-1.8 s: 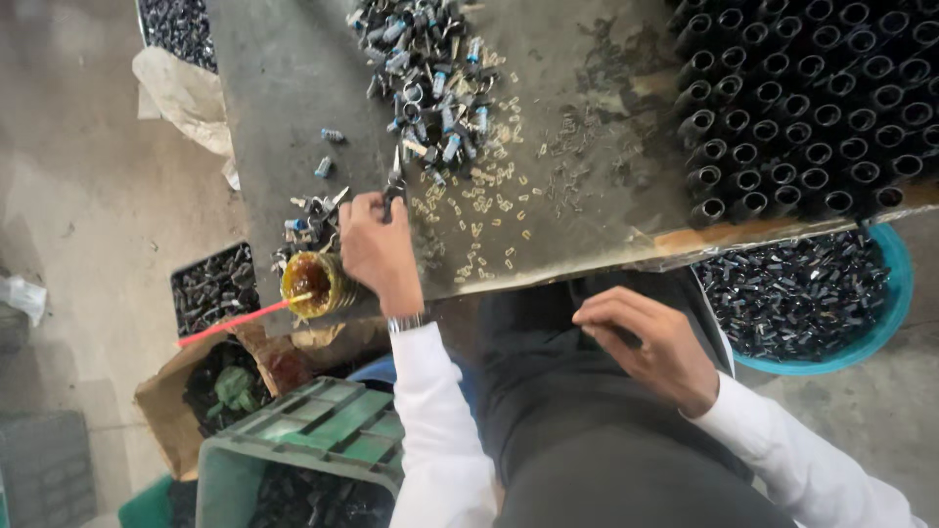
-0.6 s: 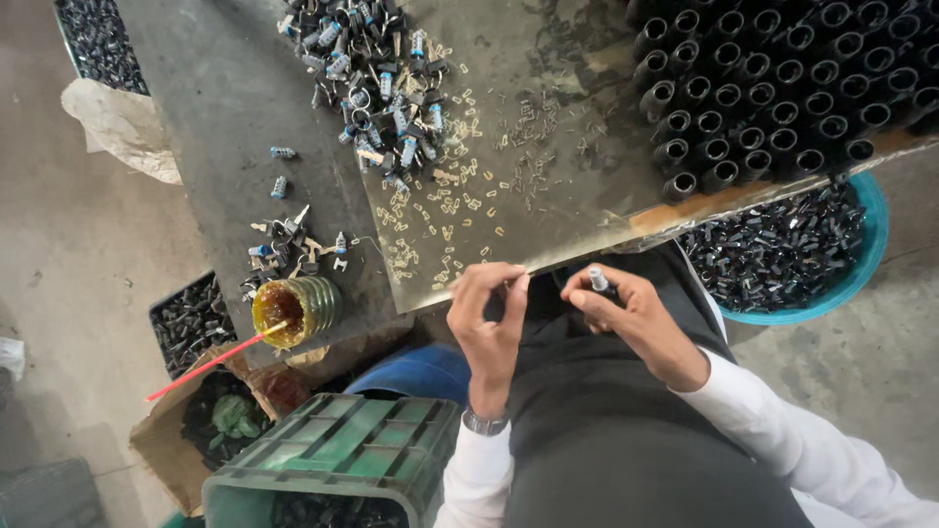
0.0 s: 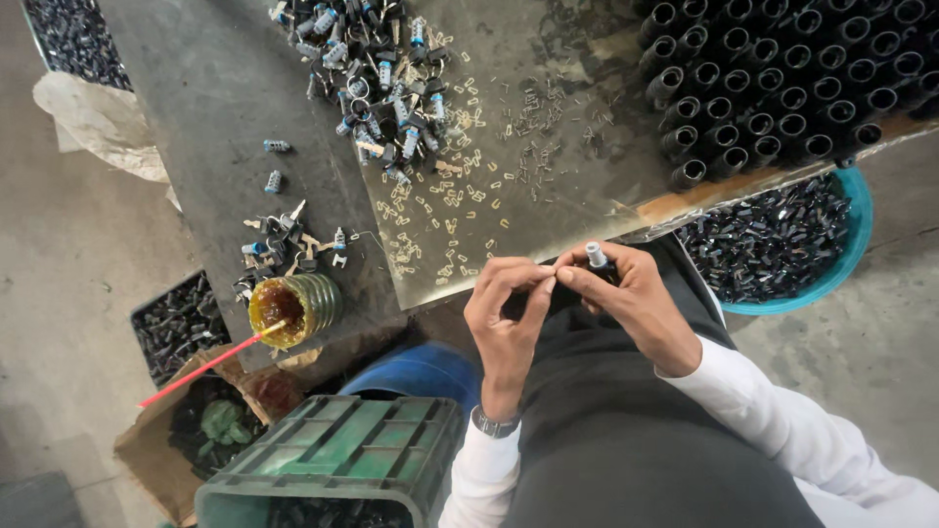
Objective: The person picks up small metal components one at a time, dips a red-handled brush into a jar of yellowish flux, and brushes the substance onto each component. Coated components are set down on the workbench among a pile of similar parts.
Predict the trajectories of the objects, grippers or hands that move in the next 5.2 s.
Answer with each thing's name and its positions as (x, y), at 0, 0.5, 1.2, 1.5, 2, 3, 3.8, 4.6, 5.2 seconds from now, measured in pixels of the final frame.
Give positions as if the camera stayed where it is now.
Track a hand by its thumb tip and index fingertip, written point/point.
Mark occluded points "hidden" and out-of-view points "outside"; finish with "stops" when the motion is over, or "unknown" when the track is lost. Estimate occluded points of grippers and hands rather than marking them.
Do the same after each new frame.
red-handled brush: (214, 362) (214, 362) (214, 362) (214, 362) (214, 362) (214, 362) (214, 362) (384, 379) (451, 343)
lock cylinder with key: (597, 257) (593, 264) (595, 249) (561, 290) (557, 304) (548, 313) (546, 314) (545, 340) (560, 323)
left hand: (548, 282)/(544, 271) (535, 282)/(532, 275) (494, 294)/(491, 290) (534, 306)/(528, 299) (528, 316)/(520, 308) (537, 321)/(528, 314) (257, 392)/(229, 398) (321, 404)/(343, 386) (407, 354)/(423, 345)
right hand: (566, 274)/(559, 275) (556, 276)/(552, 267) (598, 233)/(561, 249) (575, 299)/(555, 285) (565, 320)/(568, 294) (561, 328)/(567, 321) (560, 322)/(551, 295) (561, 354)/(559, 323) (569, 337)/(571, 310)

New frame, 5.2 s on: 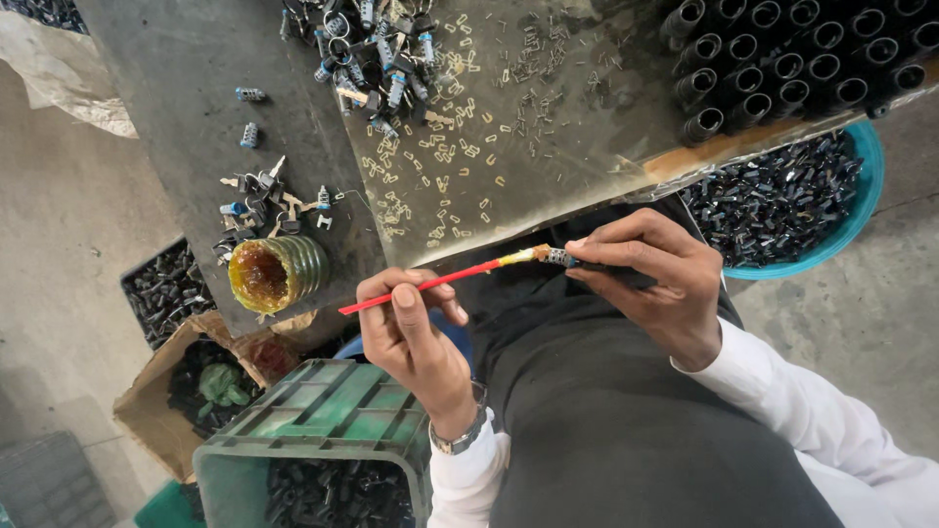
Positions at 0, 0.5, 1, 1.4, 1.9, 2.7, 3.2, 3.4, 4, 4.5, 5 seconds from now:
red-handled brush: (445, 279) (357, 299) (189, 331) stops
lock cylinder with key: hidden hidden hidden hidden (394, 74) (527, 233) (548, 238) (549, 242) (572, 242) (569, 257) (587, 246)
left hand: (396, 287)/(414, 281) (306, 327)/(327, 312) (208, 375)/(208, 367) (395, 60)/(372, 56) (398, 67)/(381, 69) (526, 237)/(514, 226) (553, 253)/(545, 232) (551, 251)/(547, 233) (581, 255)/(573, 230) (473, 179)/(475, 161) (536, 181)/(540, 156)
right hand: (572, 274)/(575, 243) (584, 254)/(590, 233) (722, 223)/(728, 205) (741, 195)/(751, 170) (633, 238)/(629, 224) (563, 234)/(557, 217) (574, 232)/(572, 250) (573, 234)/(574, 254) (587, 245)/(568, 246) (581, 275)/(563, 263) (589, 266)/(581, 258)

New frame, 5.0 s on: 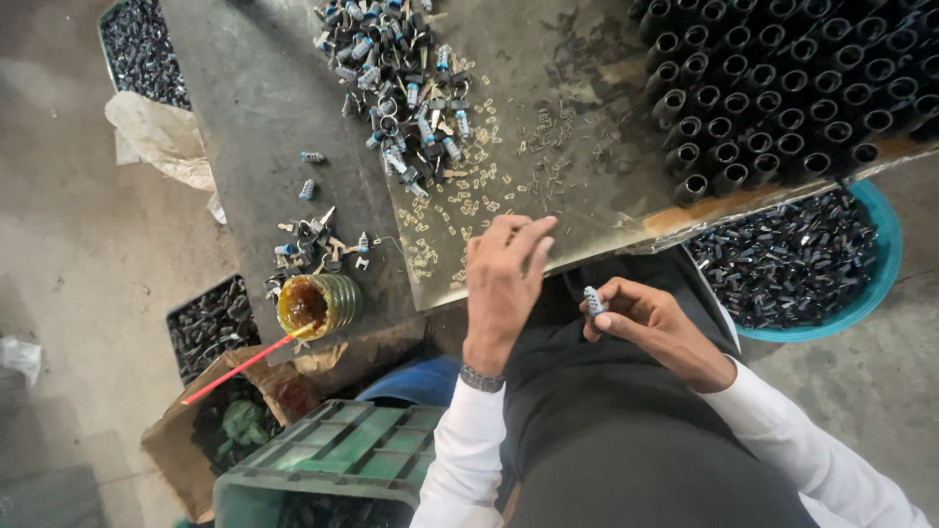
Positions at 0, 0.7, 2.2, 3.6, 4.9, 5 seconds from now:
lock cylinder with key: (594, 302) (620, 261) (594, 264) (589, 284) (582, 309) (571, 316)
left hand: (546, 243)/(549, 222) (558, 261)/(553, 254) (560, 284)/(554, 271) (569, 294)/(562, 281) (572, 314)/(562, 300) (534, 306)/(529, 294)
right hand: (596, 320)/(589, 313) (623, 276)/(617, 268) (600, 283)/(597, 271) (595, 301)/(613, 288) (602, 326)/(597, 314) (589, 319)/(597, 315)

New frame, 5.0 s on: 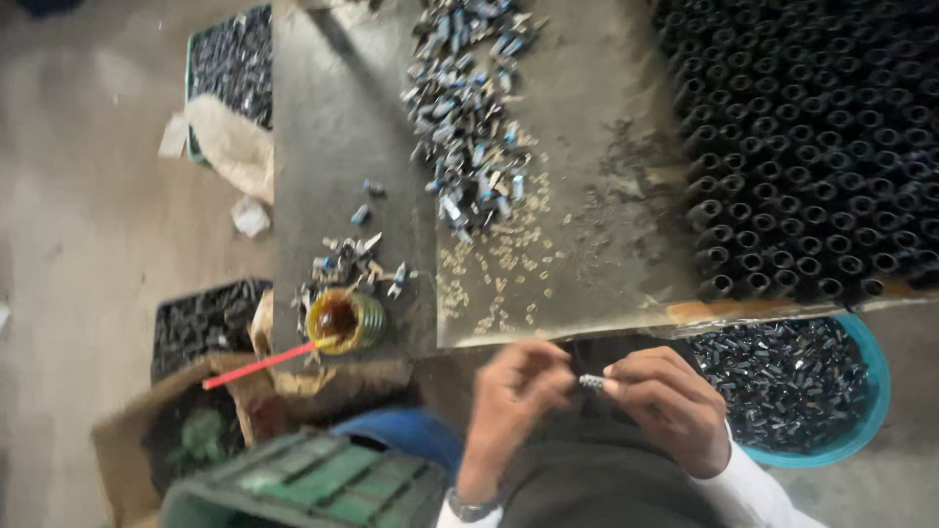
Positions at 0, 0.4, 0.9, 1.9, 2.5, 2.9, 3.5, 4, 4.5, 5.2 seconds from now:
red-handled brush: (271, 361) (275, 358) (338, 363) (480, 375) (480, 377) (476, 379) (424, 380) (291, 364) stops
lock cylinder with key: (593, 381) (578, 379) (560, 377) (590, 359) (588, 361) (585, 359) (590, 362) hidden hidden hidden
left hand: (556, 367)/(553, 355) (274, 362)/(245, 369) (293, 379)/(308, 367) (453, 384)/(449, 371) (463, 381)/(459, 373) (456, 383)/(451, 373) (400, 390)/(393, 383) (250, 414)/(187, 432) (519, 216)/(499, 212) (582, 356)/(576, 342)
right hand: (609, 389)/(618, 385) (590, 382)/(584, 360) (574, 390)/(584, 371) (600, 375)/(620, 360) (599, 373)/(616, 365) (595, 372)/(616, 369) (604, 373)/(625, 370) (737, 378)/(754, 375) (720, 357)/(731, 344) (585, 380)/(588, 345)

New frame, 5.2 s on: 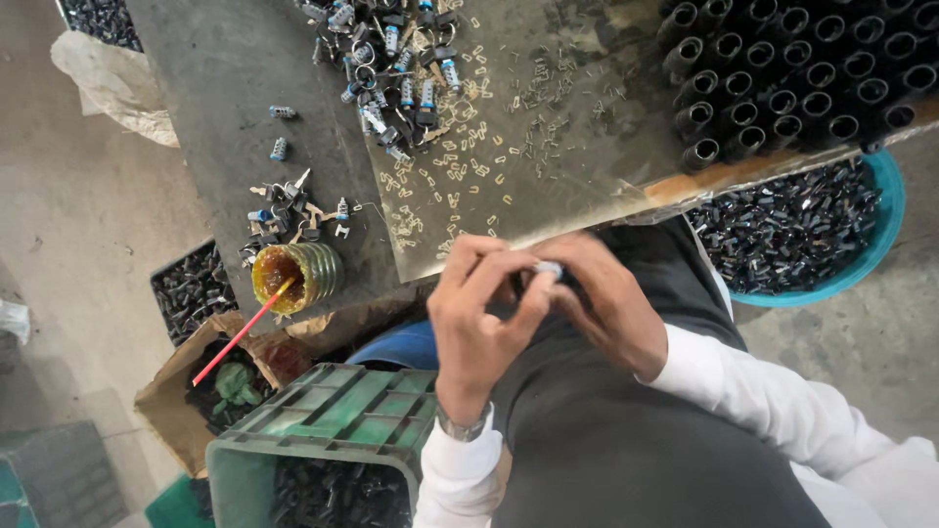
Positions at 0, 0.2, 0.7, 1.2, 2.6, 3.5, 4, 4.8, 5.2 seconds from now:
red-handled brush: (245, 330) (245, 330) (245, 330) (245, 330) (245, 330) (245, 330) (244, 319) (408, 307) (430, 302)
lock cylinder with key: (546, 273) (575, 272) (603, 264) (583, 284) (562, 279) (552, 290) (521, 298) (535, 273) (542, 269)
left hand: (539, 268)/(528, 255) (549, 224)/(540, 191) (548, 246)/(539, 225) (544, 293)/(537, 284) (548, 285)/(537, 276) (533, 289)/(527, 283) (254, 327)/(219, 328) (342, 332)/(363, 317) (370, 318)/(389, 308)
right hand: (548, 292)/(547, 252) (568, 286)/(554, 284) (618, 271)/(584, 275) (586, 305)/(579, 294) (569, 298)/(569, 272) (565, 309)/(554, 295) (535, 310)/(518, 302) (548, 280)/(548, 276) (557, 281)/(557, 274)

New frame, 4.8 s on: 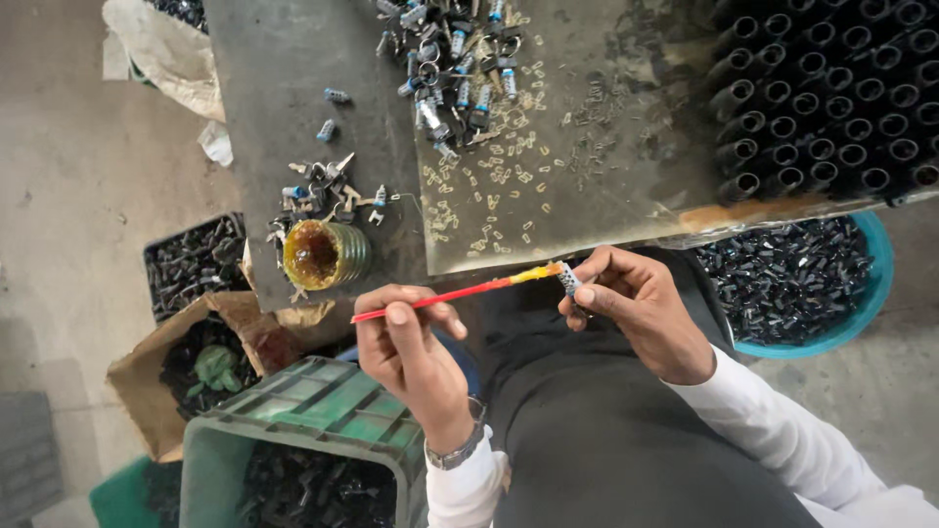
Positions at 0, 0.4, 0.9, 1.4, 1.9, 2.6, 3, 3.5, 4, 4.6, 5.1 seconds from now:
red-handled brush: (456, 293) (475, 293) (396, 305) (267, 304) stops
lock cylinder with key: (571, 282) (578, 279) (596, 279) hidden hidden hidden hidden hidden hidden hidden hidden
bunch of lock cylinders with keys: hidden hidden hidden hidden hidden (462, 102) (462, 102) (462, 102) (458, 174) (452, 168) (437, 200)
left hand: (390, 308)/(408, 299) (417, 299)/(432, 293) (326, 332)/(346, 323) (295, 292)/(284, 290) (450, 157)/(432, 160) outside outside (433, 46)/(408, 17) (483, 175)/(443, 144) (497, 187)/(487, 175) (519, 109)/(501, 104)
right hand: (584, 290)/(583, 287) (593, 292)/(592, 286) (612, 290)/(608, 282) (767, 265)/(777, 248) (674, 288)/(674, 266) (657, 293)/(652, 281) (646, 305)/(641, 294) (617, 306)/(613, 288) (608, 317)/(599, 302) (602, 320)/(593, 308) (589, 327)/(580, 316)

